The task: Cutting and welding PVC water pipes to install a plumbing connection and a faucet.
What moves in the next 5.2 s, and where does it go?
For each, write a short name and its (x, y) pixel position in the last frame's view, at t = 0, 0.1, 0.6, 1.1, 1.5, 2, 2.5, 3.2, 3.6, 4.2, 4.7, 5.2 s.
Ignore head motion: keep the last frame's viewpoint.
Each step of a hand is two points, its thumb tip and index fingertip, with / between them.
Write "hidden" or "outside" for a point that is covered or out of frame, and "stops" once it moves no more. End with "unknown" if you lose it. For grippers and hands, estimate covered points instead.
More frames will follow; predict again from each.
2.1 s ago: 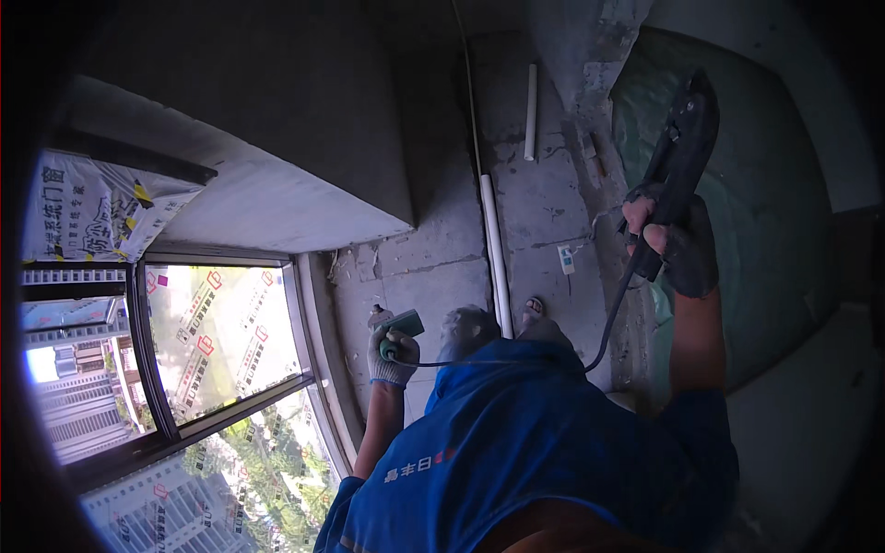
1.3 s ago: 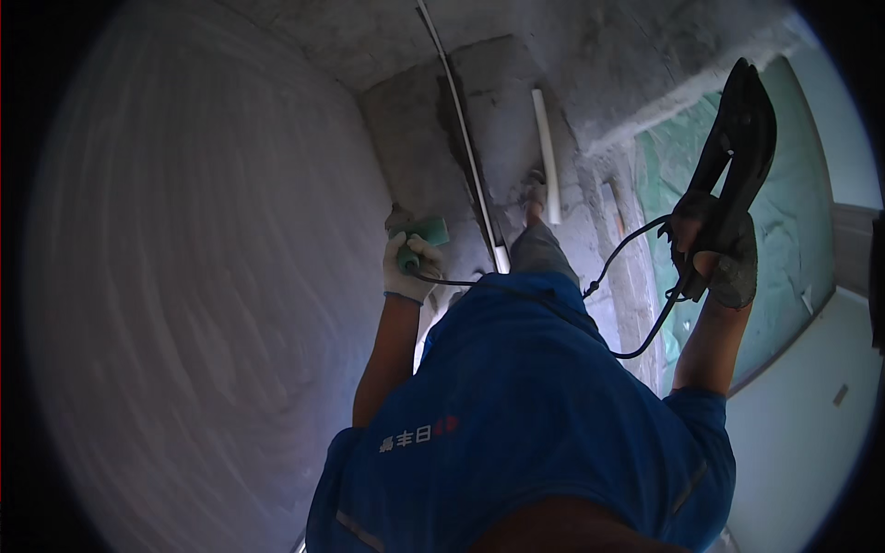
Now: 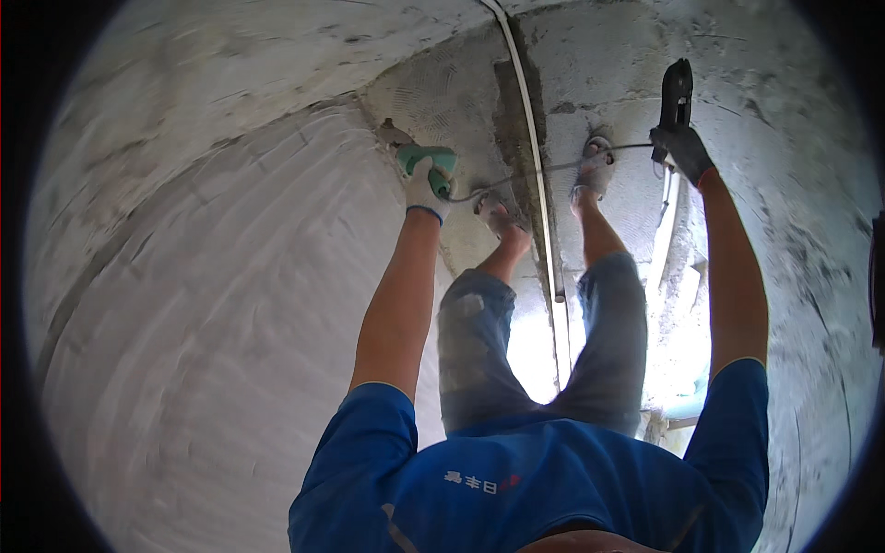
green pipe welding tool: (422, 160) (427, 142) (442, 129) (450, 131) (471, 146) stops
black pipe cutter: (673, 108) (660, 95) (636, 69) (610, 75) (601, 67) (603, 73) stops
white elbow pipe fitting: hidden hidden hidden hidden hidden (499, 36) (479, 38) (460, 9) outside outside outside outside
long white water pipe: (491, 4) (491, 4) (491, 4) (491, 4) (491, 4) (491, 4) (491, 4) (479, 21) (488, 24) (484, 8) outside outside
left hand: (428, 158)/(431, 165) (430, 142)/(435, 148) (444, 122)/(452, 124) (453, 127)/(458, 131) (478, 122)/(463, 108) (513, 58)/(507, 34) (470, 38)/(488, 32) (463, 19)/(469, 9) outside outside outside outside
right hand: (650, 132)/(655, 142) (642, 118)/(647, 128) (623, 87)/(627, 93) (593, 96)/(599, 104) (596, 86)/(610, 88) (500, 40)/(497, 18) (486, 31)/(491, 26) outside outside outside outside (478, 2)/outside

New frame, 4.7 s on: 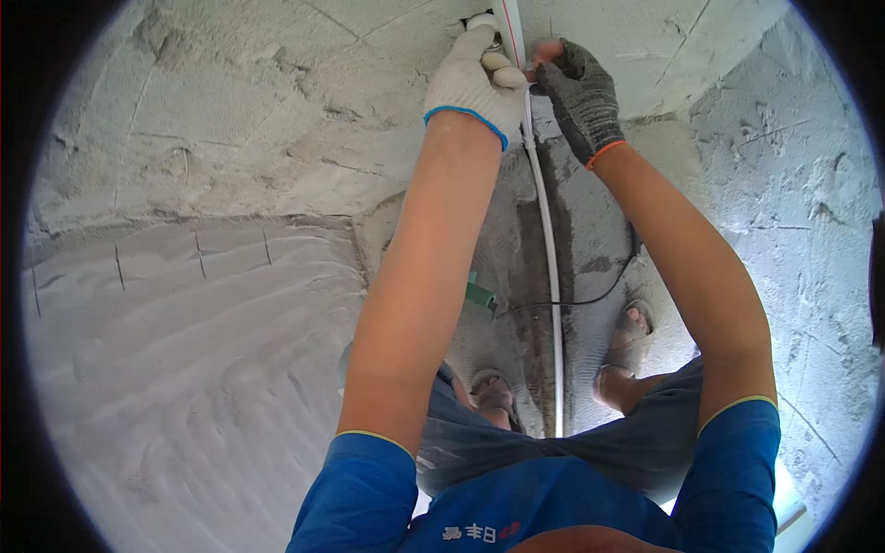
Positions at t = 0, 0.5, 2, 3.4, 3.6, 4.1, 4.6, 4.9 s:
white elbow pipe fitting: (483, 26) (476, 38) (471, 37) (502, 182) (522, 192) (565, 215) (597, 235) (597, 235)
long white water pipe: (516, 48) (495, 52) (497, 58) (552, 224) (546, 194) (528, 119) stops
left hand: (484, 28)/(480, 28) (467, 23)/(473, 33) (465, 20)/(487, 38) (509, 199)/(509, 197) (568, 242)/(570, 237) (533, 155)/(533, 149) (507, 69)/(512, 47) (512, 64)/(524, 53)
right hand: (533, 61)/(536, 48) (503, 67)/(522, 58) (499, 63)/(517, 58) (506, 66)/(523, 59) (488, 67)/(509, 58) (519, 66)/(533, 54) (527, 74)/(534, 58) (526, 71)/(535, 56)

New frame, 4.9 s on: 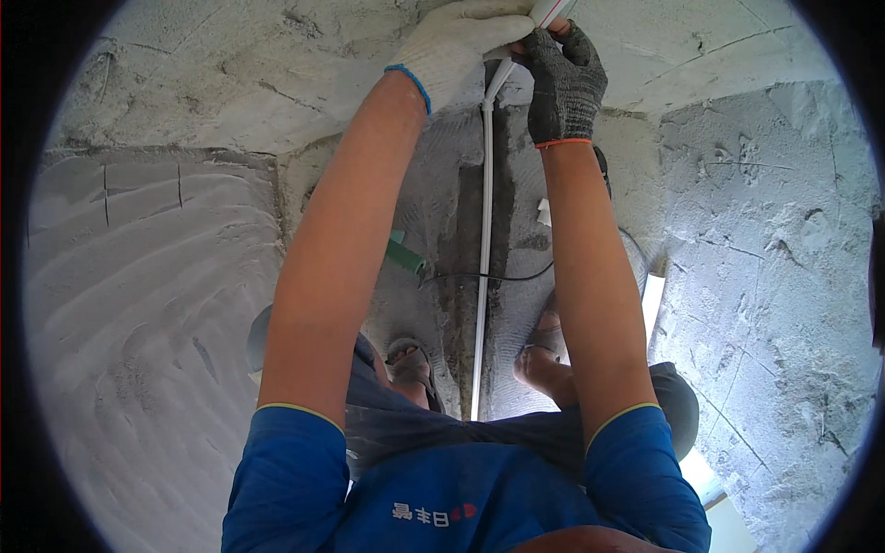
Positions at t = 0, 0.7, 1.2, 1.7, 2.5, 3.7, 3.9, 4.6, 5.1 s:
black pipe cutter: (602, 169) (593, 190) (621, 184) (773, 323) hidden hidden hidden (584, 62) (584, 60)
long white water pipe: (501, 75) (500, 83) (494, 71) (505, 62) (516, 55) (505, 57) (495, 63) (489, 71) (493, 70)
left hand: (525, 16)/(537, 11) (538, 21)/(543, 13) (534, 20)/(542, 15) (531, 25)/(536, 19) (523, 20)/(525, 9) (532, 23)/(538, 19) (531, 22)/(541, 18) (530, 23)/(551, 23) (527, 26)/(544, 27)
right hand: (531, 29)/(544, 18) (573, 213)/(594, 209) (626, 205)/(635, 210) (760, 377)/(753, 356) (677, 395)/(672, 394) unknown

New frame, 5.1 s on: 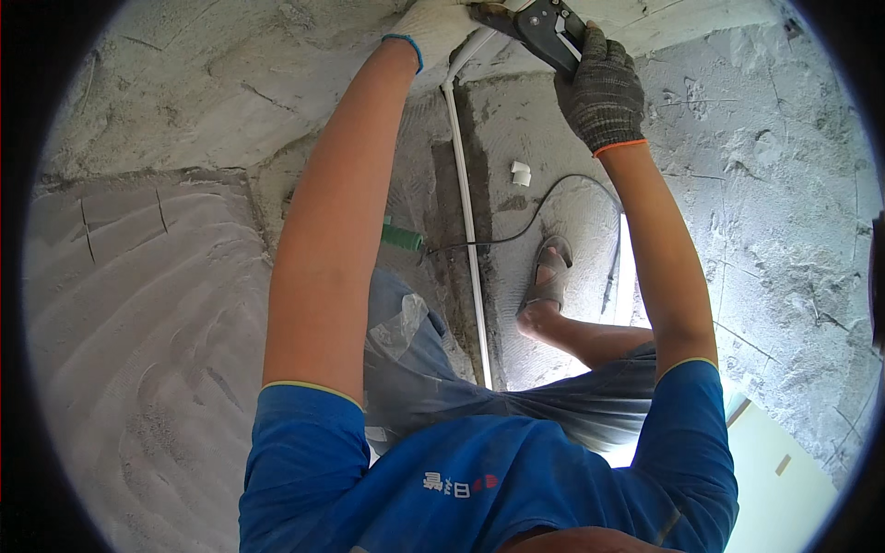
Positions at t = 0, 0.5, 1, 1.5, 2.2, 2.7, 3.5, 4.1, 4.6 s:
long white water pipe: (470, 48) (469, 48) (469, 49) (470, 49) (469, 49) (471, 48) (472, 49) (474, 44) (481, 28)
left hand: (499, 8)/(512, 7) (502, 8)/(513, 8) (498, 11)/(511, 8) (501, 13)/(510, 13) (497, 15)/(504, 15) (496, 13)/(497, 19) (495, 9)/(497, 16) (499, 17)/(501, 17) outside
right hand: (564, 67)/(594, 24) (565, 64)/(591, 35) (569, 60)/(594, 25) (567, 64)/(593, 20) (568, 67)/(590, 42) (569, 59)/(612, 26) (574, 60)/(603, 28) (565, 76)/(588, 61) (563, 67)/(602, 36)

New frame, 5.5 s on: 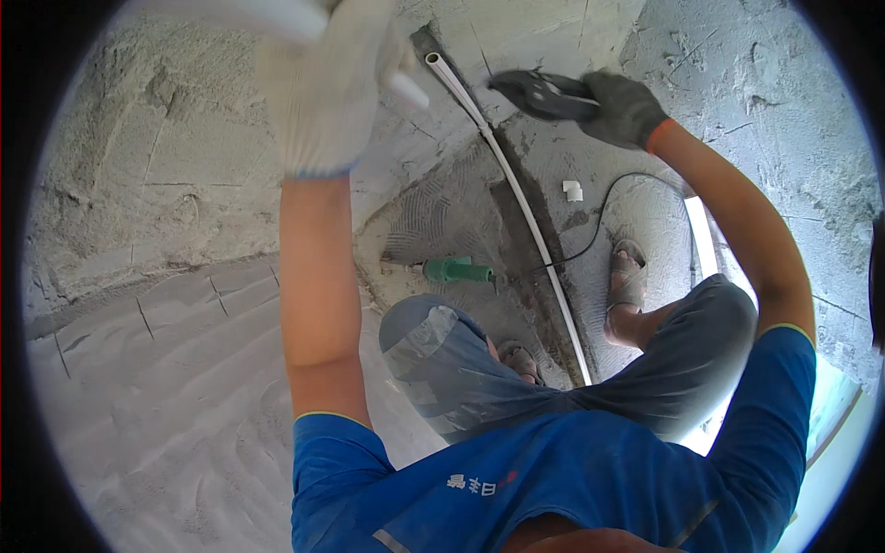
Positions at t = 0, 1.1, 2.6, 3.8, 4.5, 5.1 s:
black pipe cutter: (546, 95) (683, 339) hidden hidden hidden hidden
white elbow pipe fitting: (573, 191) (573, 191) (573, 191) (546, 221) (460, 195) (378, 297)
white pipe offcut with red stripe: (394, 80) (645, 65) hidden hidden hidden hidden
left hand: outside (652, 177)/(650, 165) (682, 163)/(712, 84) (498, 205)/(541, 213) (396, 210)/(431, 207) (329, 303)/(349, 287)
right hand: (588, 118)/(593, 93) (676, 337)/(693, 332) (673, 275)/(676, 278) (560, 197)/(545, 181) (541, 208)/(541, 193) (468, 295)/(474, 291)

